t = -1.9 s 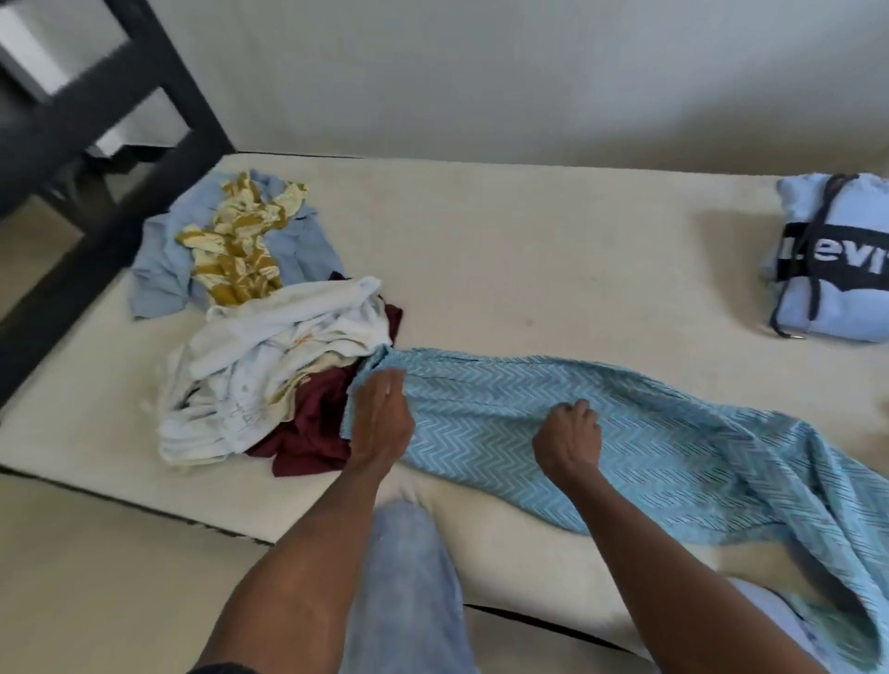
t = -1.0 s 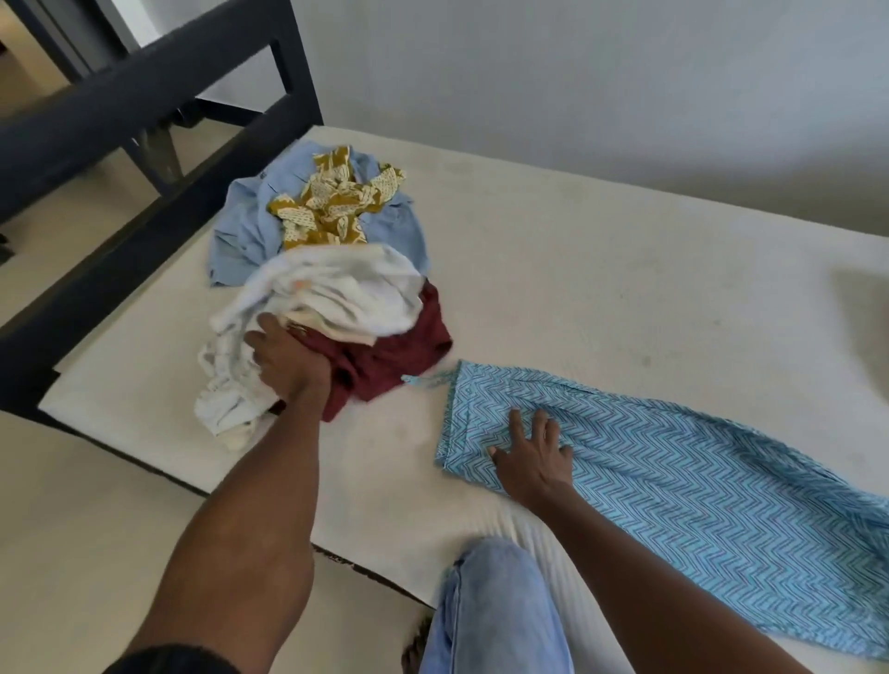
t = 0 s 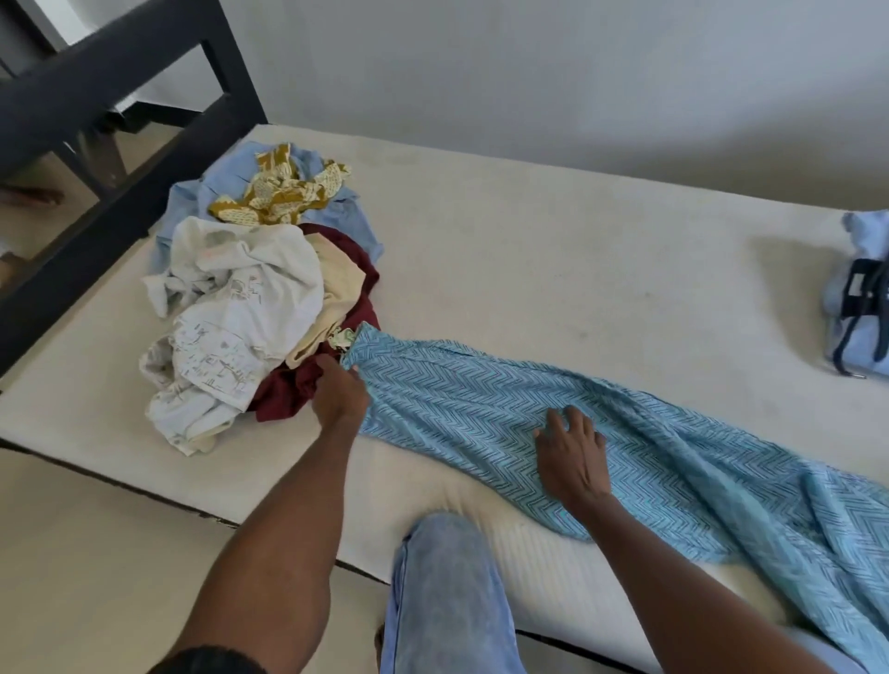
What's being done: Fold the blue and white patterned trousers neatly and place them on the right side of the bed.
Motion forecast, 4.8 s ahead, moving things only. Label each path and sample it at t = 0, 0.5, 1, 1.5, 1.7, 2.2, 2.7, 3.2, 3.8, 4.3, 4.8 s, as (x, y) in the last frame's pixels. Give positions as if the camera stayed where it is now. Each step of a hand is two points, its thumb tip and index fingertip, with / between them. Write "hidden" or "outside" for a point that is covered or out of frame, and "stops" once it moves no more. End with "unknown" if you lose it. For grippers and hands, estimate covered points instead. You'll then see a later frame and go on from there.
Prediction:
blue and white patterned trousers: (625, 452) (646, 457) (558, 450) (562, 449) (560, 449) (571, 457) (559, 450) (538, 440) (547, 434) (566, 447) (573, 447)
left hand: (352, 369)/(325, 366) (543, 435)/(525, 406) (679, 487)/(675, 437) (693, 494)/(678, 437) (700, 499)/(683, 437) (725, 508)/(715, 444) (717, 517)/(725, 455) (707, 413)/(703, 402) (726, 391)/(712, 369) (721, 463)/(703, 491) (786, 462)/(791, 481)
right hand: (540, 431)/(550, 414) (609, 453)/(617, 436) (868, 540)/(876, 530) outside outside outside outside outside outside/(888, 432) (864, 489)/(852, 485) (847, 533)/(853, 537)

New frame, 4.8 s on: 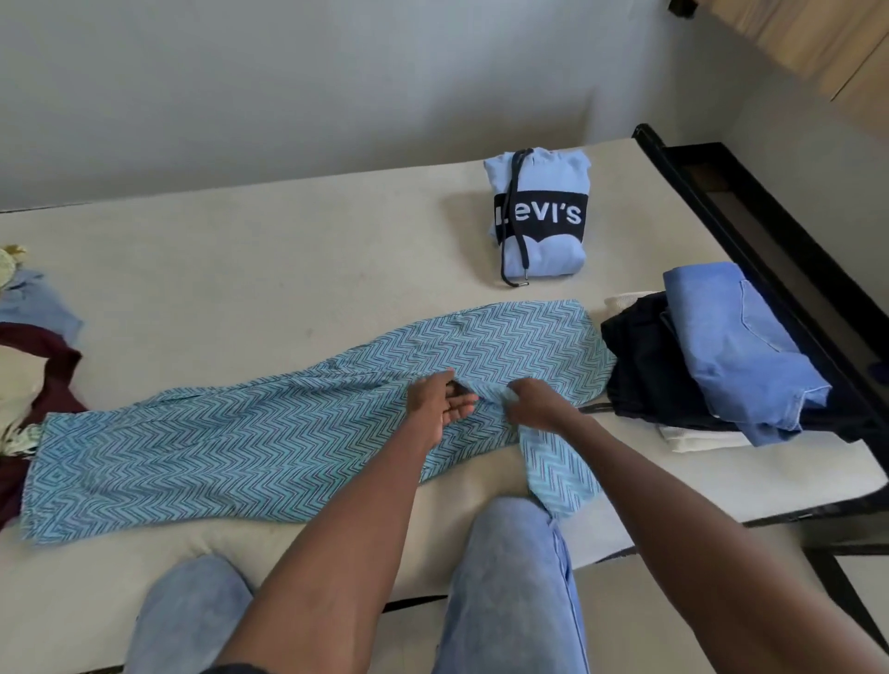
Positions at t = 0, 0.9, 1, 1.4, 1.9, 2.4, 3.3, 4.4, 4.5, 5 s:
blue and white patterned trousers: (333, 434) (334, 417) (333, 414) (333, 427) (337, 424) (337, 424) (344, 422) (299, 431) (273, 436) (255, 439)
left hand: (455, 375)/(463, 388) (436, 345)/(437, 345) (425, 326)/(427, 322) (482, 415)/(460, 389) (473, 391)/(466, 388) (495, 414)/(479, 370) (480, 384)/(468, 377) (413, 307)/(450, 332) (388, 355)/(402, 372) (262, 392)/(256, 413)
right hand: (512, 408)/(515, 410) (587, 340)/(590, 344) (584, 307)/(585, 304) (590, 379)/(593, 376) (561, 357)/(565, 355) (558, 308)/(551, 290) (564, 373)/(559, 362) (420, 353)/(424, 357) (374, 396)/(372, 395) (394, 432)/(384, 395)

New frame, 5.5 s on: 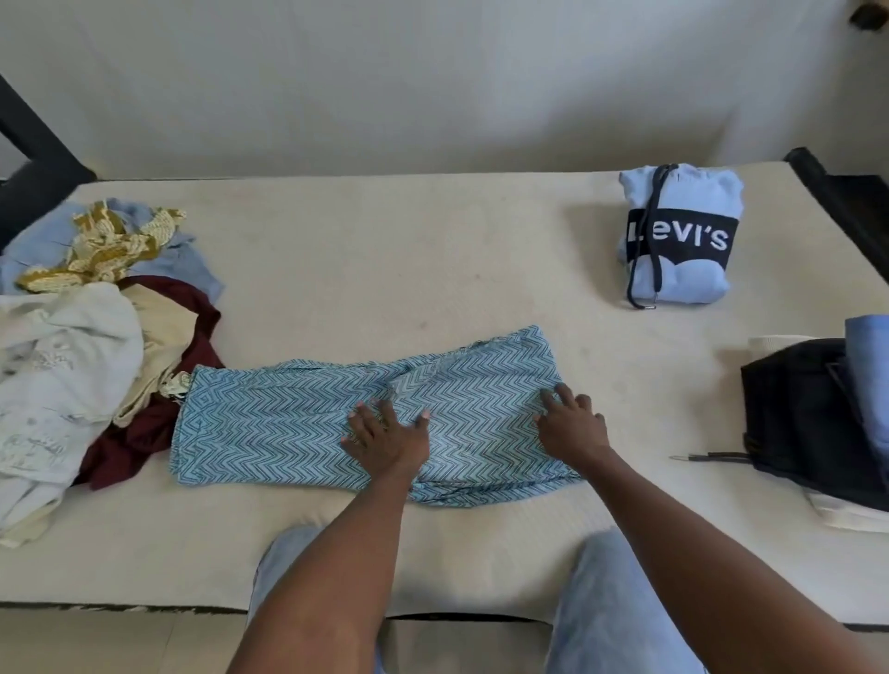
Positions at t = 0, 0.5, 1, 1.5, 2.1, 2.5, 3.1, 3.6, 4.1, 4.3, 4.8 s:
blue and white patterned trousers: (375, 420) (382, 426) (419, 425) (356, 414) (354, 430) (355, 432) (382, 426) (375, 430) (378, 427) (383, 415) (551, 391)
left hand: (427, 411)/(380, 396) (459, 423)/(433, 393) (518, 360)/(510, 372) (287, 382)/(295, 387) (243, 411)/(257, 405) (289, 423)/(280, 431) (283, 406)/(268, 430) (325, 432)/(311, 435) (316, 414)/(322, 417) (333, 385)/(337, 378) (641, 377)/(640, 341)
right hand: (540, 416)/(544, 388) (557, 408)/(555, 405) (602, 360)/(606, 346) (354, 422)/(340, 401) (384, 426)/(372, 382) (391, 416)/(428, 407) (450, 393)/(471, 394) (435, 406)/(457, 373) (416, 419)/(419, 401) (388, 376)/(403, 399) (616, 316)/(589, 353)

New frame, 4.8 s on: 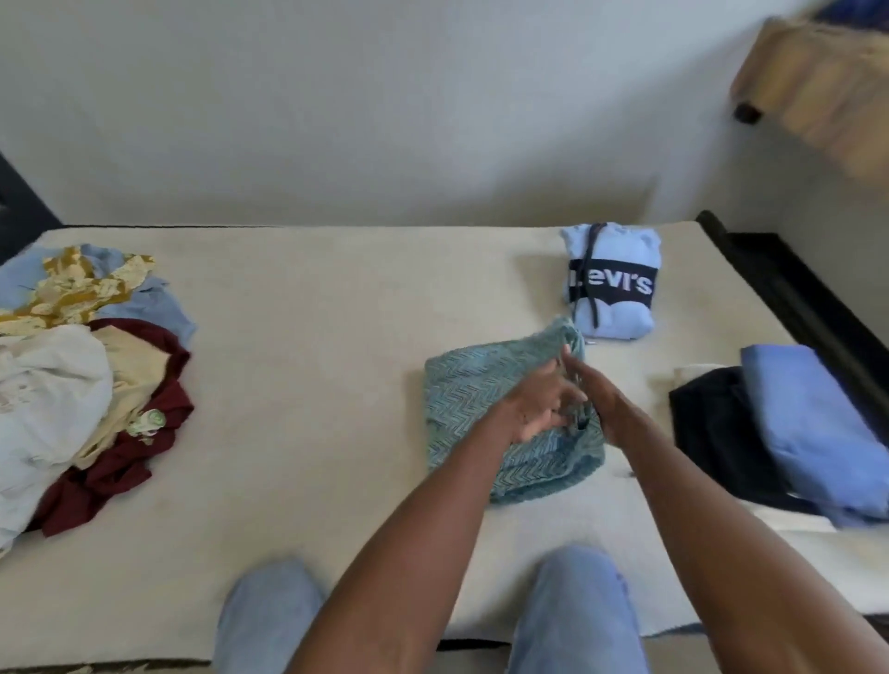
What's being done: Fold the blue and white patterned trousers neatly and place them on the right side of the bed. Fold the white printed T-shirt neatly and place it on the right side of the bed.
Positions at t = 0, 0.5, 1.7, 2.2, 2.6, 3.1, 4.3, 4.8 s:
blue and white patterned trousers: (507, 414) (526, 445) (468, 442) (468, 445) (469, 446) (480, 394) (526, 287) (526, 287)
left hand: (581, 400)/(581, 370) (547, 443)/(535, 432) (483, 407)/(490, 376) (455, 388)/(432, 374) (466, 424)/(455, 424) (470, 358)/(457, 352) (356, 379)/(362, 373) (40, 482)/(15, 461)
right hand: (560, 349)/(540, 382) (595, 440)/(611, 447) (466, 456)/(475, 415) (494, 477)/(499, 446) (495, 436)/(500, 434) (507, 371)/(513, 364) (441, 370)/(434, 368) (224, 429)/(221, 426)

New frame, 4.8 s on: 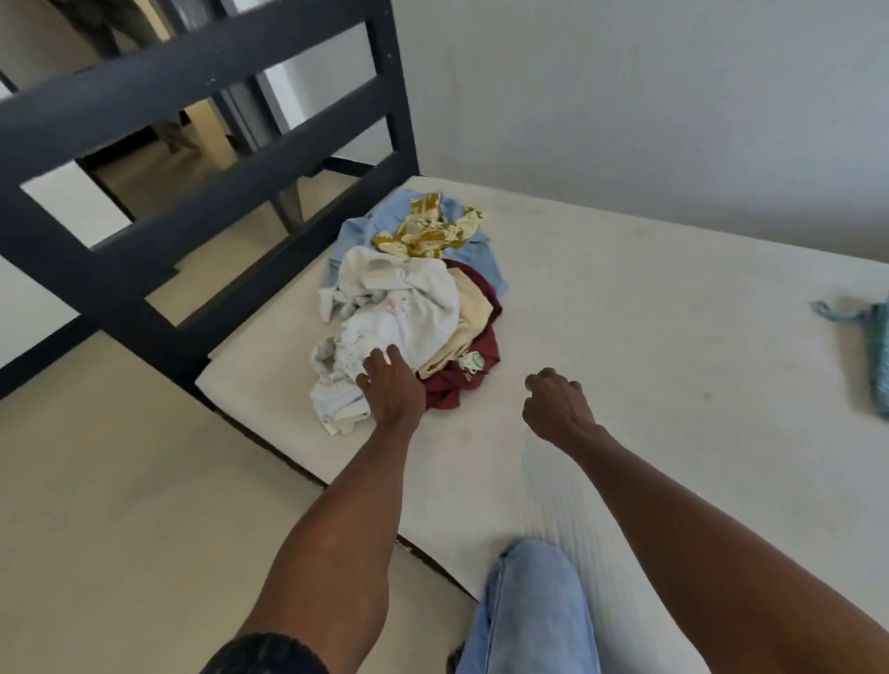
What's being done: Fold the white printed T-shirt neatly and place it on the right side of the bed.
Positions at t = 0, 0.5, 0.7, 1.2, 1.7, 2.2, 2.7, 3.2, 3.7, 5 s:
white printed T-shirt: (386, 322) (383, 322) (402, 341) (636, 429) (697, 494) (684, 509) (688, 524) (796, 513) (867, 418) (771, 554)
left hand: (402, 381)/(391, 357) (389, 348)/(382, 343) (518, 370)/(517, 367) (579, 467)/(546, 410) (683, 553)/(681, 495) (719, 565)/(699, 573) (687, 481)/(719, 426) (776, 377)/(759, 372) outside (834, 515)/(881, 426)
right hand: (542, 400)/(535, 394) (525, 387)/(533, 403) (526, 329)/(501, 361) outside outside (830, 544)/(844, 510) (823, 569)/(813, 550) outside outside (833, 460)/(813, 445)

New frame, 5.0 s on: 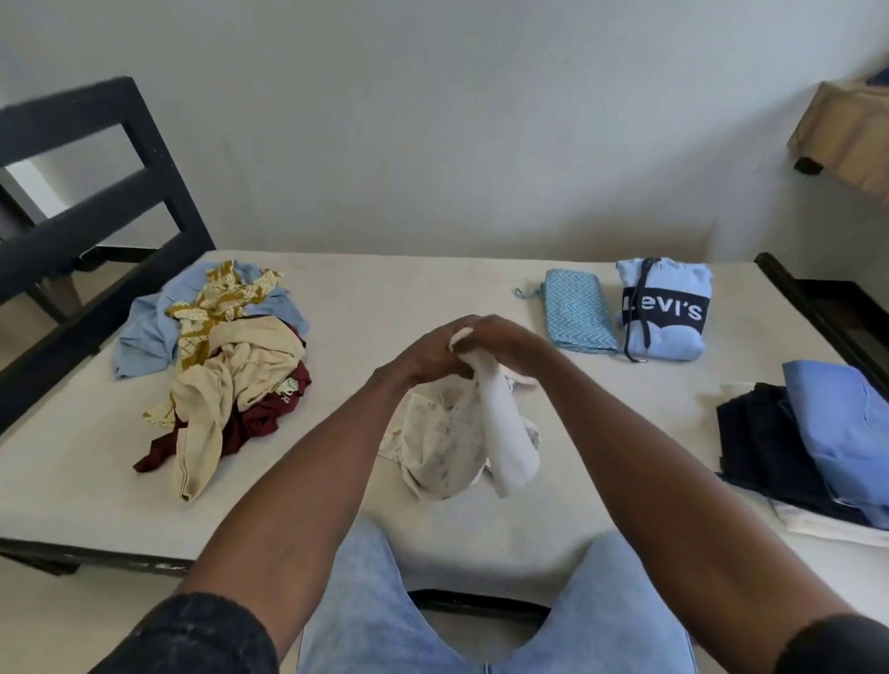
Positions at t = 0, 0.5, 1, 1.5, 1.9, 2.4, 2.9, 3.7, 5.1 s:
white printed T-shirt: (465, 424) (442, 390) (447, 374) (480, 421) (482, 390) (477, 394) (476, 416) (456, 373) (456, 412)
left hand: (469, 380)/(481, 329) (411, 313)/(424, 328) (333, 363)/(323, 369) (477, 394)/(469, 379) (427, 343)/(431, 346) (429, 347)/(421, 335) (417, 376)/(402, 380) (352, 321)/(344, 314) (396, 518)/(389, 495)
right hand: (454, 349)/(452, 348) (423, 427)/(439, 416) (479, 332)/(490, 332) (496, 372)/(494, 370) (546, 323)/(538, 318) (584, 339)/(573, 342) (562, 407)/(571, 398) (569, 328)/(563, 326) (539, 529)/(546, 503)

